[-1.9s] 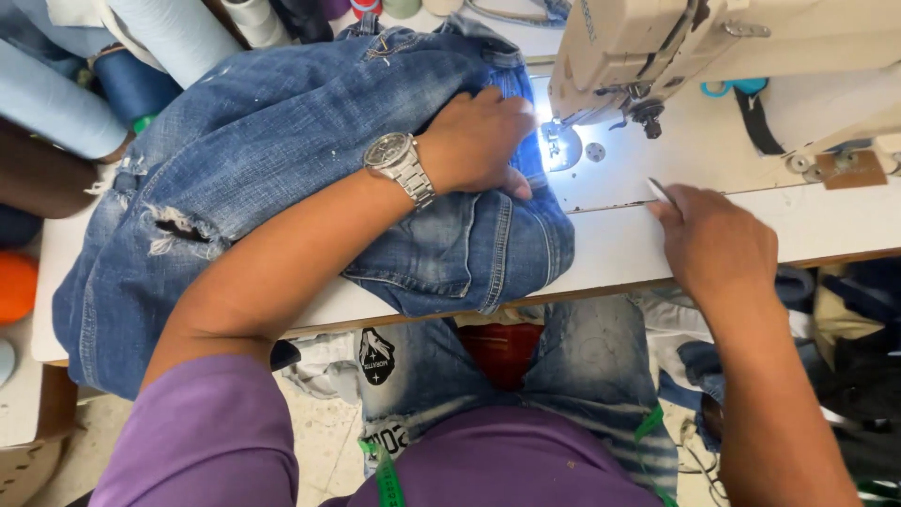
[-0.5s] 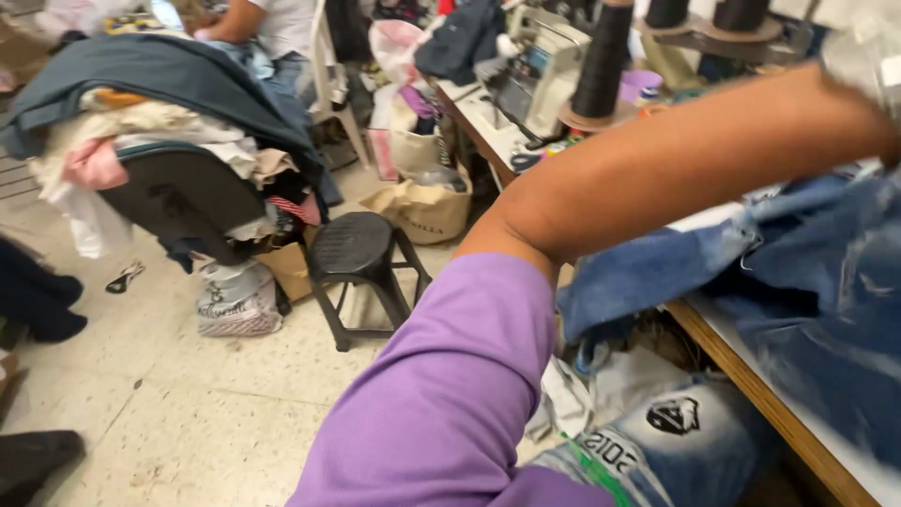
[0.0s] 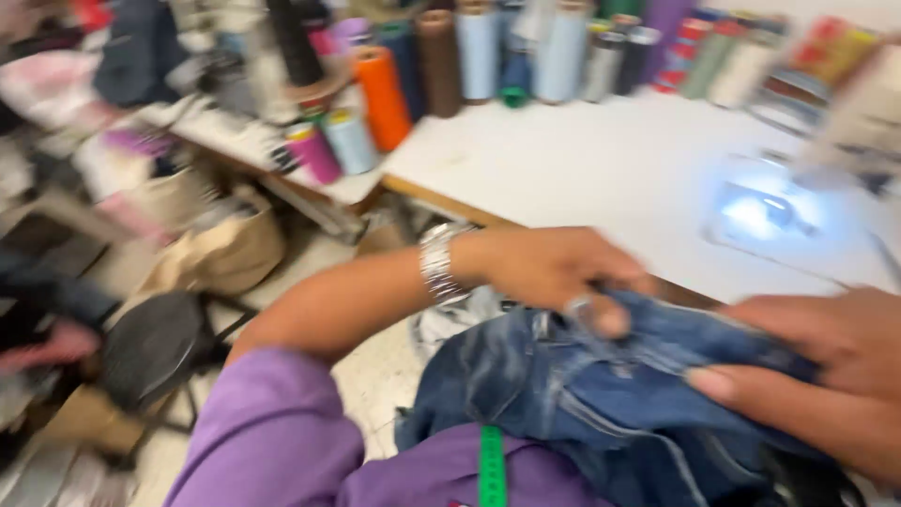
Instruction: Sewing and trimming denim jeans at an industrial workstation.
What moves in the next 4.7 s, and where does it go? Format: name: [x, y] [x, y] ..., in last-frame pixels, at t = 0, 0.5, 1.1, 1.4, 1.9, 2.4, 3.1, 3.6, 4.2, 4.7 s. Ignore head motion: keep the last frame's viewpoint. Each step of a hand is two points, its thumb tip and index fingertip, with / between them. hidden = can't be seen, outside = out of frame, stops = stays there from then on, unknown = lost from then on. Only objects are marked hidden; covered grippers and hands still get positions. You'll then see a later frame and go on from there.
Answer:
blue denim jeans: [619, 401] [614, 379] [533, 272] [549, 96] [620, 184] [630, 161] [621, 159] [629, 155] [635, 158] [624, 158]
left hand: [623, 331]/[638, 327] [503, 268]/[488, 265] [603, 244]/[585, 236] [707, 172]/[684, 150] [747, 180]/[776, 136] [725, 199]/[739, 207] [728, 227]/[756, 218] [736, 226]/[756, 227] [739, 233]/[766, 234] [731, 236]/[755, 236]
right hand: [698, 372]/[694, 368] [725, 398]/[715, 391] [520, 355]/[480, 299] [666, 160]/[710, 114] [742, 356]/[736, 292] [751, 293]/[736, 257] [752, 246]/[750, 236] [761, 247]/[759, 236] [777, 252]/[763, 242] [737, 308]/[752, 262]

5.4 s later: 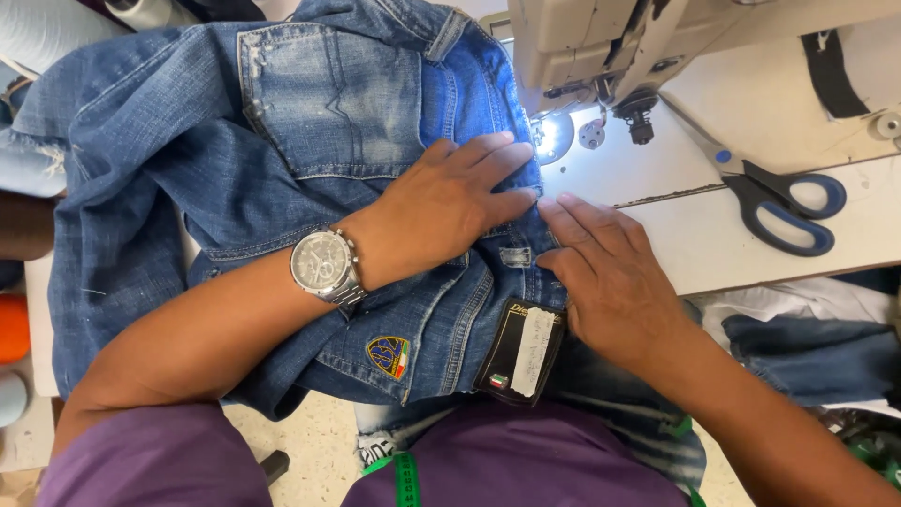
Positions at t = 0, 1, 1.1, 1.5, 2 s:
blue denim jeans: [303, 204] [292, 178] stops
left hand: [483, 206]/[522, 200] [511, 159]/[524, 152] [507, 156]/[525, 150] [513, 162]/[520, 154] [508, 169]/[522, 156]
right hand: [556, 262]/[546, 260] [558, 217]/[555, 200] stops

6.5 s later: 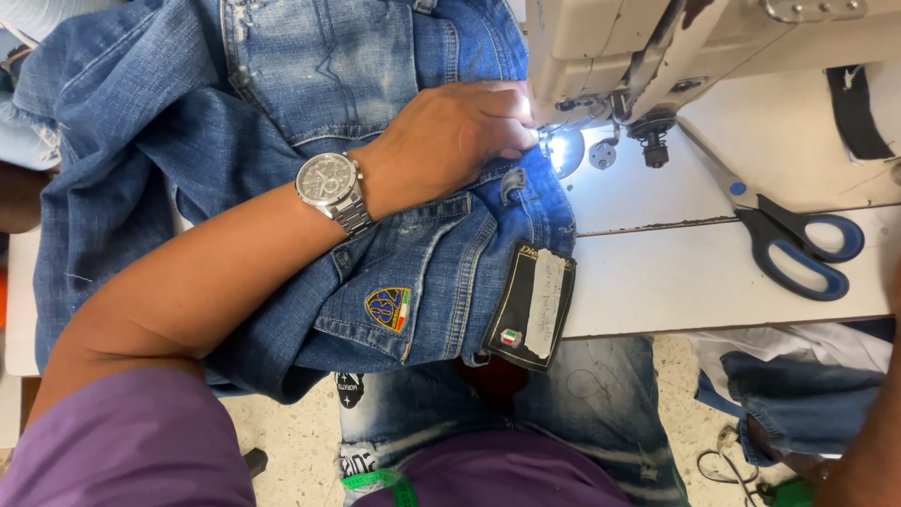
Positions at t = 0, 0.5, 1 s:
blue denim jeans: [289, 162] [290, 160] [273, 184]
left hand: [519, 140]/[510, 157] [525, 151]/[525, 162] [477, 161]/[504, 148]

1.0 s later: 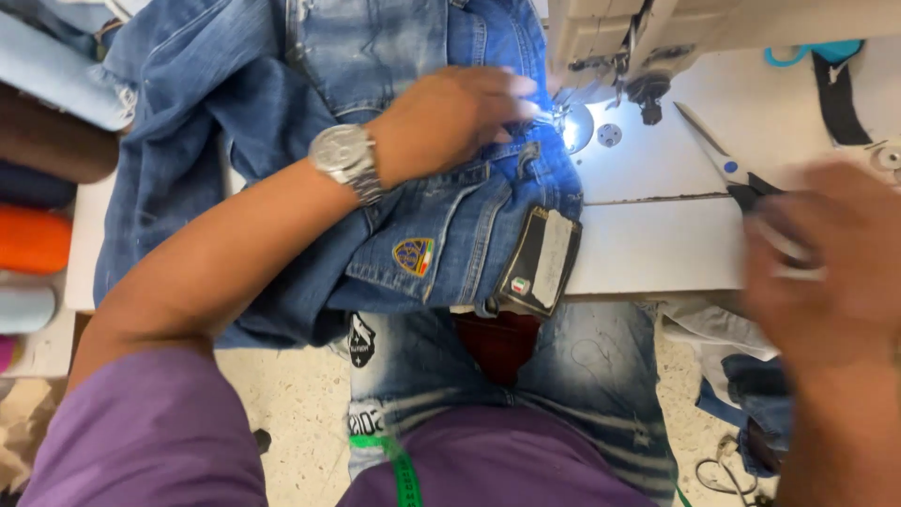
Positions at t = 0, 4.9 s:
blue denim jeans: [317, 141] [80, 404]
left hand: [498, 133]/[524, 121] outside

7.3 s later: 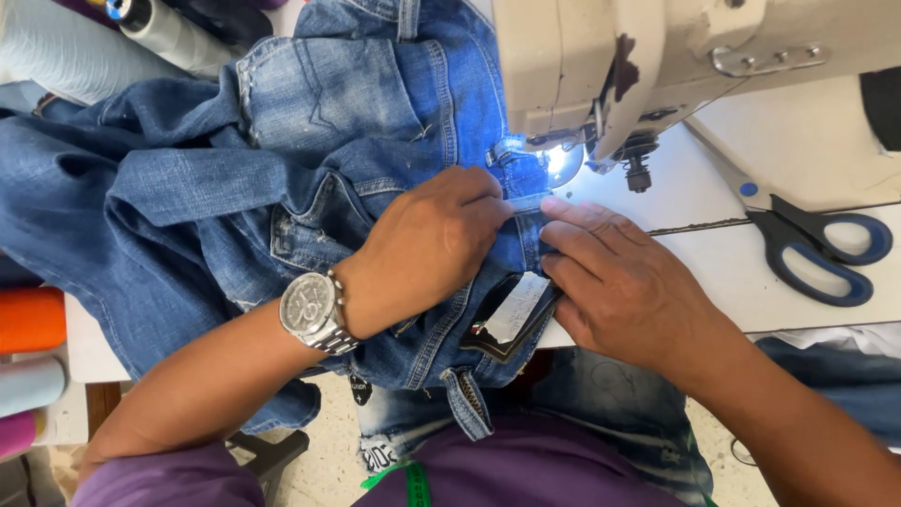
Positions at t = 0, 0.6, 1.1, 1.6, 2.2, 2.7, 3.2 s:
blue denim jeans: [289, 204] [277, 226] [285, 216] [281, 220] [285, 214] [291, 214] [282, 207]
left hand: [493, 214]/[495, 223] [517, 218]/[527, 215] [517, 217]/[521, 219] [526, 224]/[533, 208] [513, 222]/[535, 204] [511, 214]/[526, 198] [515, 200]/[517, 191]
right hand: [562, 279]/[549, 260] [564, 278]/[553, 268] [560, 280]/[552, 264] [564, 276]/[555, 268] [557, 268]/[553, 266] [560, 263]/[552, 261] [571, 259]/[560, 249]

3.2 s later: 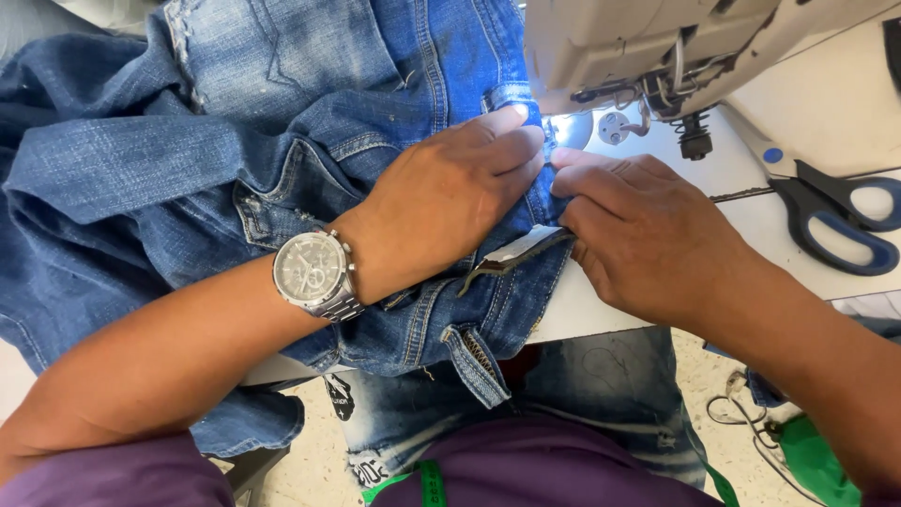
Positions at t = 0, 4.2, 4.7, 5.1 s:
blue denim jeans: [260, 183] [220, 170] [193, 165] [155, 220]
left hand: [530, 170]/[531, 161] [503, 205]/[506, 125] [470, 193]/[469, 150] [416, 268]/[467, 224]

